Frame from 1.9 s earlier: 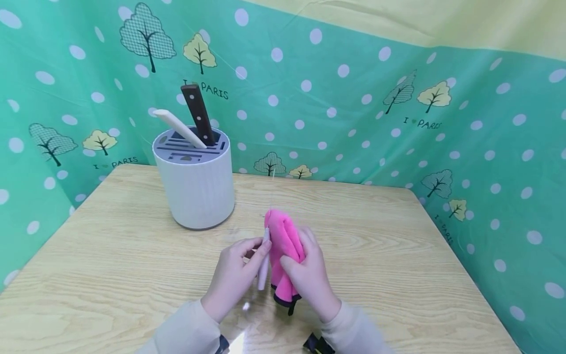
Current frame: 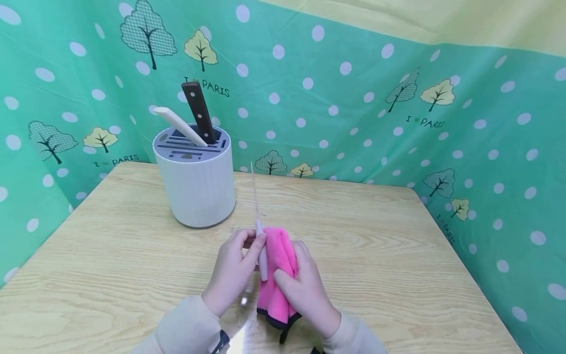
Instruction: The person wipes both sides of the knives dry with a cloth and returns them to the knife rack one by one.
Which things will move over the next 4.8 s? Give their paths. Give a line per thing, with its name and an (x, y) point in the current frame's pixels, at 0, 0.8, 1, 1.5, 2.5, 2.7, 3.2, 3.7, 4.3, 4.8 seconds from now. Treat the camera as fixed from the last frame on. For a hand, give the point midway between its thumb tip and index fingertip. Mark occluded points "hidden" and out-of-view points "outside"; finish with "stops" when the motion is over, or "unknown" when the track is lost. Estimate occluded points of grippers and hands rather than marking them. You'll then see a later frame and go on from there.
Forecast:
pink knife with white handle: (258, 221) (274, 232) (278, 237) (274, 236) (260, 221) (262, 221) (260, 220) (260, 222) (264, 225) (268, 228)
pink cloth with black trim: (279, 273) (288, 258) (293, 254) (290, 256) (282, 275) (284, 275) (286, 270) stops
left hand: (261, 238) (274, 251) (278, 256) (275, 253) (264, 237) (266, 237) (262, 237) (264, 241) stops
right hand: (273, 262) (284, 243) (287, 241) (286, 243) (277, 262) (278, 261) (282, 257) (282, 257) (284, 255) (285, 252)

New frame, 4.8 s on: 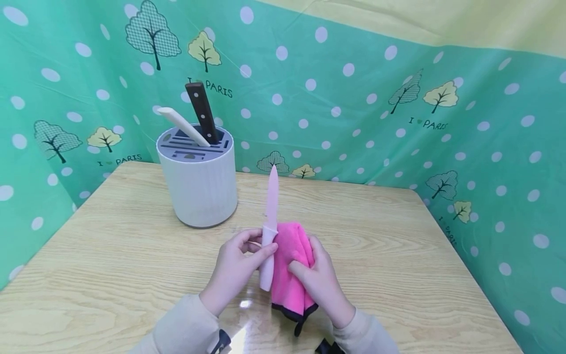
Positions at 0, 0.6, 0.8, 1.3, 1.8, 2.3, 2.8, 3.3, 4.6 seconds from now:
pink knife with white handle: (271, 228) (275, 234) (276, 236) (281, 241) (280, 241) (276, 238) (269, 233) (264, 230) (274, 239)
pink cloth with black trim: (292, 268) (295, 262) (295, 259) (298, 249) (298, 249) (293, 258) (290, 265) (289, 276) (294, 268)
left hand: (269, 241) (272, 243) (273, 244) (278, 250) (278, 249) (275, 246) (269, 241) (263, 238) (274, 248)
right hand: (287, 253) (290, 248) (291, 245) (296, 236) (294, 237) (288, 243) (283, 253) (281, 263) (287, 251)

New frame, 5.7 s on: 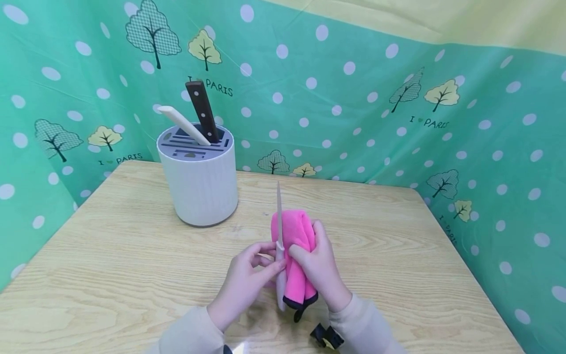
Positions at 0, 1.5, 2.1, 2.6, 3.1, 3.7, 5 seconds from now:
pink knife with white handle: (280, 246) (270, 234) (254, 215) (236, 186) (205, 169) (169, 143) (118, 112)
pink cloth with black trim: (297, 257) (291, 273) (300, 266) (310, 264) (319, 262) (324, 260) (328, 259)
left hand: (280, 255) (269, 243) (248, 226) (220, 204) (187, 174) (142, 138) (96, 114)
right hand: (292, 241) (283, 256) (297, 249) (307, 248) (320, 248) (327, 246) (332, 247)

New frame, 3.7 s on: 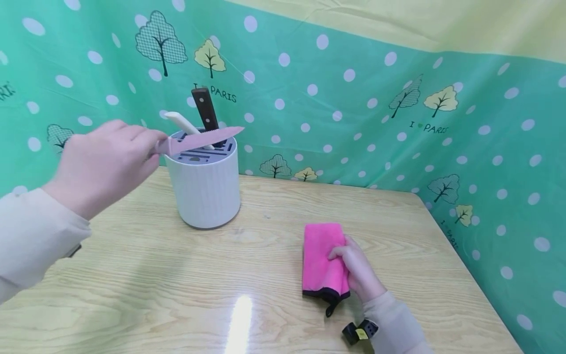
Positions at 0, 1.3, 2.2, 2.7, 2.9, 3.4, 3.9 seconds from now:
pink knife with white handle: (175, 147) (128, 117) (138, 107) (165, 122) (169, 127) (170, 133) (173, 142)
left hand: (150, 141) (108, 119) (116, 107) (150, 121) (153, 125) (161, 127) (160, 135)

